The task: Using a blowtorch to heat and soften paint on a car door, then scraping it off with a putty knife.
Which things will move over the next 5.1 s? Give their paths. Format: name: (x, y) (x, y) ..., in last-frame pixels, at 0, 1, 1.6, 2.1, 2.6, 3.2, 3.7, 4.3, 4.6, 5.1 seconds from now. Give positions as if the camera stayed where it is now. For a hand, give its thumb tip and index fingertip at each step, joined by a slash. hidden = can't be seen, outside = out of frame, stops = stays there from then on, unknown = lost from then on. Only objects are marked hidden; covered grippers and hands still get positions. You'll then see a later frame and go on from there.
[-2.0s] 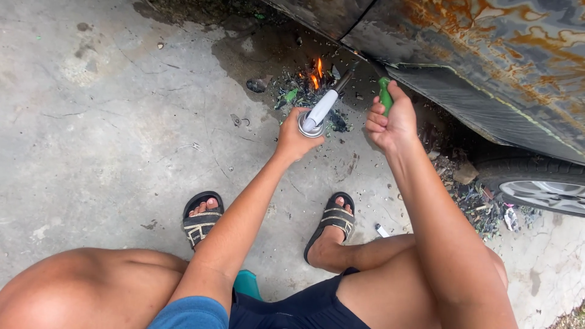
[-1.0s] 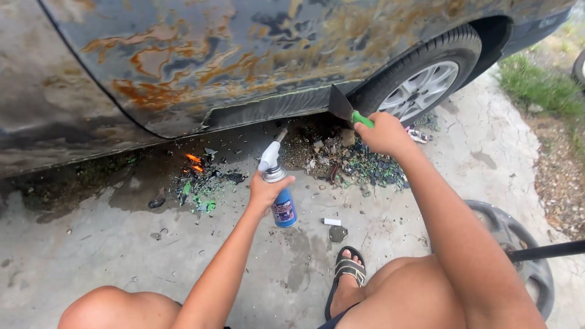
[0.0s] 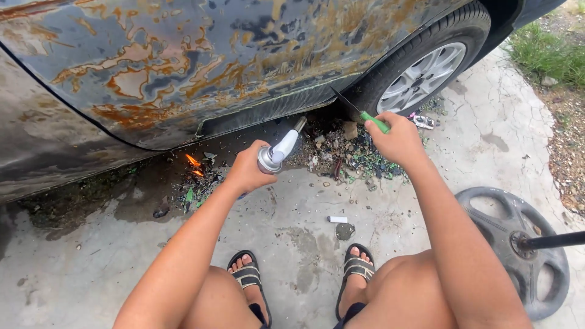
blowtorch with white head and blue canister: (270, 160) (238, 182) (261, 167) (269, 172) (276, 173) (277, 169) (272, 170) (269, 167) (271, 173) (270, 175)
putty knife with green handle: (361, 113) (314, 111) (322, 105) (327, 117) (297, 150) (297, 146) (344, 108) (363, 98) stops
left hand: (273, 179)/(269, 151) (245, 202)/(237, 172) (272, 178)/(261, 155) (278, 184)/(263, 164) (286, 181)/(269, 166) (286, 177)/(269, 163) (283, 180)/(265, 164) (284, 174)/(264, 159) (283, 180)/(265, 164) (283, 182)/(265, 167)
right hand: (368, 126)/(372, 126) (326, 117)/(326, 110) (333, 112)/(334, 106) (316, 137)/(320, 140) (284, 168)/(291, 177) (282, 163)/(290, 171) (331, 113)/(329, 132) (354, 110)/(353, 120) stops

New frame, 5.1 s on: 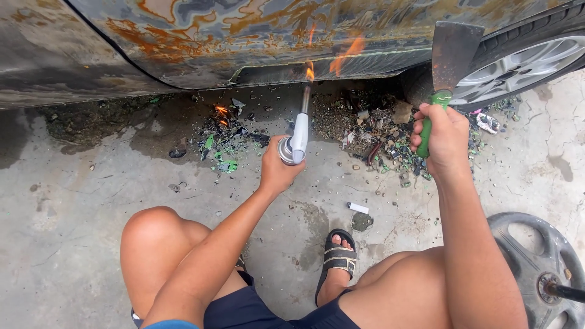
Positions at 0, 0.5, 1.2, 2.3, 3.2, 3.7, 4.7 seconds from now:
blowtorch with white head and blue canister: (291, 151) (286, 150) (274, 144) (287, 157) (285, 159) (284, 159) (291, 157)
putty knife with green handle: (442, 91) (440, 93) (437, 94) (299, 196) (290, 184) (289, 183) (313, 152)
left hand: (303, 162)/(288, 139) (297, 162)/(283, 140) (288, 156)/(270, 135) (298, 170)/(283, 146) (298, 171)/(282, 148) (298, 172)/(281, 149) (306, 168)/(289, 147)
right hand: (422, 105)/(417, 116) (420, 108)/(416, 118) (416, 109)/(412, 119) (308, 192)/(294, 182) (292, 175)/(287, 170) (291, 175)/(285, 168) (304, 161)/(320, 177)

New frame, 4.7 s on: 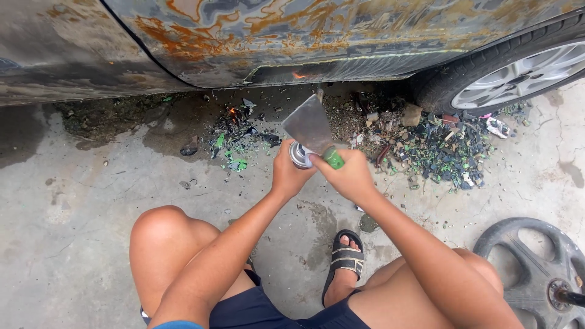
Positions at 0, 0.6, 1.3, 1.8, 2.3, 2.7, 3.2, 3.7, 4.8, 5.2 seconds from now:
blowtorch with white head and blue canister: (302, 154) (303, 153) (299, 153) (298, 152) (293, 152) (285, 152) (276, 152) (290, 151) (279, 155) (276, 155)
putty knife with green handle: (324, 149) (325, 142) (435, 105) (463, 104) (435, 97) (387, 100) (374, 101) (382, 104) (272, 186) (263, 187)
left hand: (317, 165)/(300, 144) (316, 162)/(298, 143) (313, 165)/(296, 141) (312, 163)/(295, 139) (306, 164)/(291, 142) (298, 163)/(283, 141) (290, 163)/(273, 141) (300, 163)/(285, 140) (297, 166)/(278, 145) (292, 166)/(273, 145)
right hand: (315, 157)/(331, 174) (312, 157)/(316, 169) (411, 100)/(388, 120) (439, 94)/(414, 114) (420, 112)/(412, 120) (391, 124)/(390, 119) (385, 124)/(386, 116) (390, 127)/(393, 118) (286, 173)/(292, 178) (280, 171)/(285, 176)

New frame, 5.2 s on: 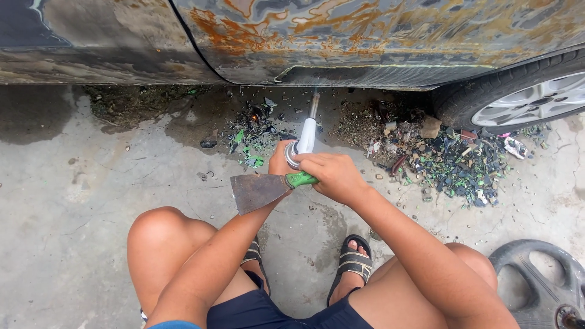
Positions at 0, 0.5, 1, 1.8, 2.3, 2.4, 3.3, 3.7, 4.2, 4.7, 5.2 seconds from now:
blowtorch with white head and blue canister: (298, 154) (319, 153) (304, 154) (282, 155) (277, 157) (277, 157) (282, 154) (293, 152) (305, 149) (296, 150) (293, 150)
putty knife with green handle: (287, 182) (314, 176) (394, 109) (360, 94) (352, 90) (352, 91) (352, 93) (354, 93) (397, 93) (423, 95) (413, 98)
left hand: (313, 166)/(295, 144) (332, 167)/(317, 145) (316, 167)/(301, 143) (295, 168)/(279, 144) (289, 170)/(274, 147) (289, 170)/(274, 147) (294, 168)/(280, 145) (304, 166)/(291, 143) (316, 162)/(302, 138) (308, 161)/(292, 140) (305, 162)/(290, 140)
right hand: (305, 168)/(309, 174) (326, 170)/(334, 172) (391, 124)/(399, 126) (374, 110)/(376, 101) (365, 106)/(370, 95) (364, 106)/(369, 95) (364, 109)/(368, 99) (365, 110)/(369, 100) (406, 111)/(408, 101) (428, 113)/(432, 103) (423, 115)/(427, 105)

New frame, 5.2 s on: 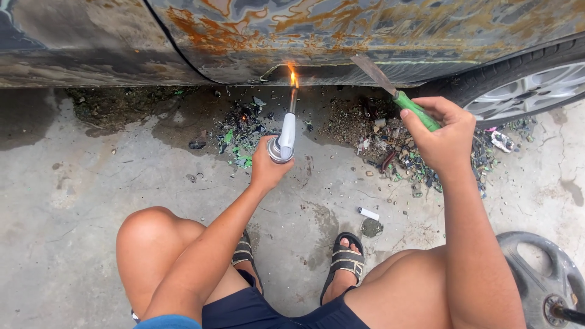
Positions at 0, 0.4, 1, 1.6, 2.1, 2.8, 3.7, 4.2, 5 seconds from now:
blowtorch with white head and blue canister: (281, 150) (269, 150) (270, 151) (269, 151) (268, 158) (261, 156) (262, 154) (267, 152) (271, 155)
putty knife with green handle: (397, 95) (387, 94) (383, 96) (380, 96) (378, 96) (370, 96) (364, 96) (361, 95) (340, 80)
left hand: (292, 161)/(277, 140) (282, 162)/(265, 140) (282, 162)/(266, 141) (281, 163)/(265, 141) (286, 168)/(268, 151) (283, 167)/(268, 148) (280, 164)/(264, 145) (286, 163)/(268, 144) (292, 165)/(271, 146)
right hand: (407, 112)/(410, 102) (396, 110)/(400, 100) (393, 111)/(398, 101) (389, 112)/(395, 102) (388, 113)/(393, 103) (381, 112)/(385, 101) (376, 111)/(381, 100) (372, 110)/(377, 99) (351, 91)/(357, 82)

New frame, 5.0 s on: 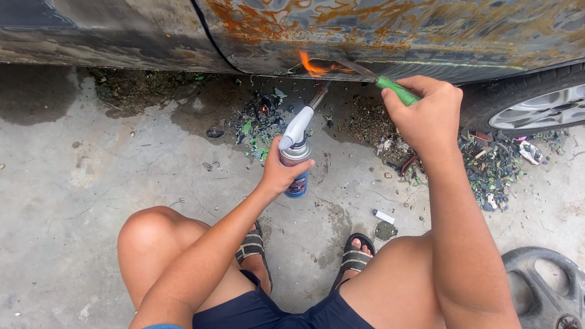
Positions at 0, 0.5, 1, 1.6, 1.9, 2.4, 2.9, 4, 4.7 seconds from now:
blowtorch with white head and blue canister: (294, 153) (274, 155) (275, 153) (293, 150) (288, 155) (285, 156) (326, 152) (339, 150) (342, 149)
putty knife with green handle: (378, 80) (359, 81) (382, 94) (382, 85) (378, 79) (364, 90) (431, 85) (438, 81) (436, 81)
left hand: (315, 165)/(295, 143) (294, 166)/(273, 146) (294, 165)/(273, 143) (307, 164)/(288, 138) (300, 169)/(283, 143) (298, 170)/(281, 145) (336, 168)/(321, 141) (352, 166)/(334, 138) (355, 164)/(337, 137)
right hand: (388, 93)/(395, 84) (366, 93)/(373, 87) (393, 111)/(401, 100) (392, 99)/(397, 91) (391, 91)/(394, 85) (375, 101)/(379, 94) (439, 100)/(447, 91) (448, 88)/(455, 90) (447, 87)/(454, 90)

